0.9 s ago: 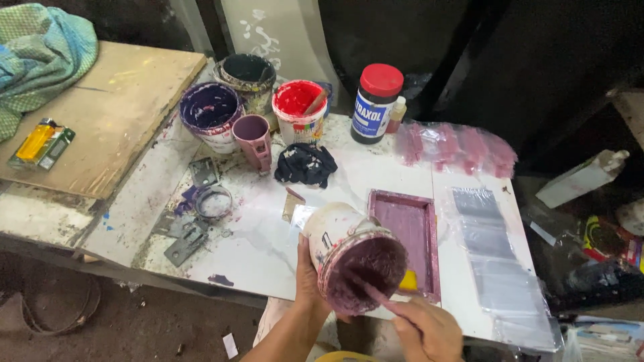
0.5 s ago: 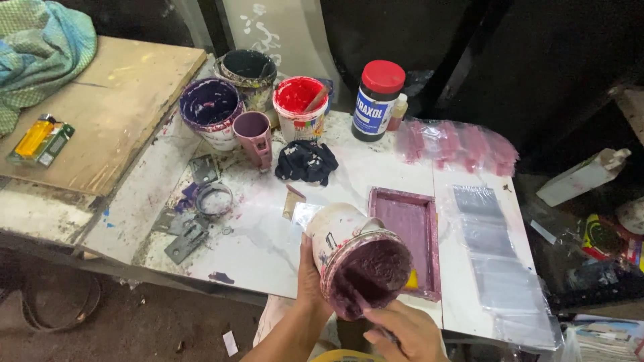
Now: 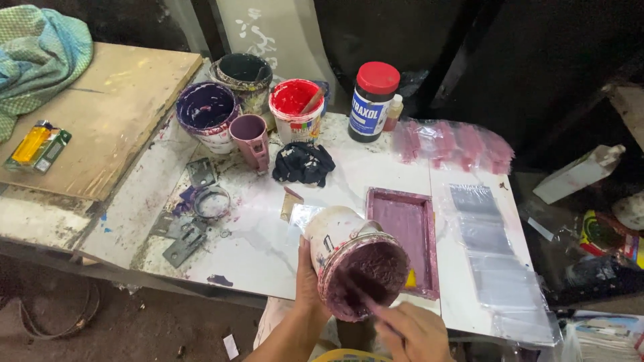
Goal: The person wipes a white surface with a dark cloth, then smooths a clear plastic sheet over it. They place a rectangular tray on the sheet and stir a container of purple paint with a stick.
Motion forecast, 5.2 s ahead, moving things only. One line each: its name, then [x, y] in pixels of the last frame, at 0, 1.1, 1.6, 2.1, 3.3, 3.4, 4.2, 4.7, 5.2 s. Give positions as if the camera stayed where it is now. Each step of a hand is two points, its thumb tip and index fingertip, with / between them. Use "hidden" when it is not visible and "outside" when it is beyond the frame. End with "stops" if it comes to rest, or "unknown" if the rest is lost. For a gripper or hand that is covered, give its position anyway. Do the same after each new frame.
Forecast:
white tub of mauve paint: [354, 262] [374, 258] [376, 265] [384, 262] [408, 241] [418, 239] [421, 231] [420, 238] [420, 245]
paint-coated stirring stick: [370, 303] [400, 288] [418, 303] [392, 301] [447, 270] [437, 273] [432, 272] [454, 263] [442, 283]
left hand: [302, 239]/[336, 236] [323, 231]/[359, 241] [327, 236]/[371, 250] [336, 232]/[370, 243] [358, 207]/[393, 213] [368, 204]/[399, 204] [375, 198]/[406, 197] [375, 208]/[420, 211] [372, 212]/[404, 217]
right hand: [382, 322]/[376, 307] [405, 318]/[407, 304] [426, 320]/[422, 308] [401, 321]/[401, 308] [453, 300]/[450, 290] [439, 296]/[434, 286] [445, 289]/[435, 277] [462, 293]/[460, 283] [448, 298]/[440, 290]

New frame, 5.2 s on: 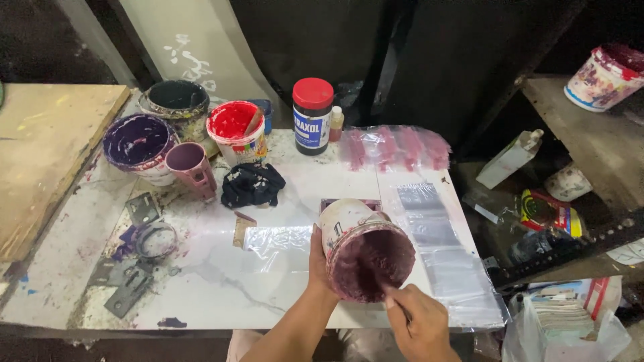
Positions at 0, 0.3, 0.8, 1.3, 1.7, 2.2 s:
paint-coated stirring stick: [385, 285] [387, 277] [382, 285] [398, 268] [396, 277] [382, 282]
right hand: [393, 299]/[385, 292] [393, 294]/[387, 285] [388, 296]/[379, 279] [399, 287]/[397, 275] [395, 293]/[394, 284] [396, 305]/[391, 293]

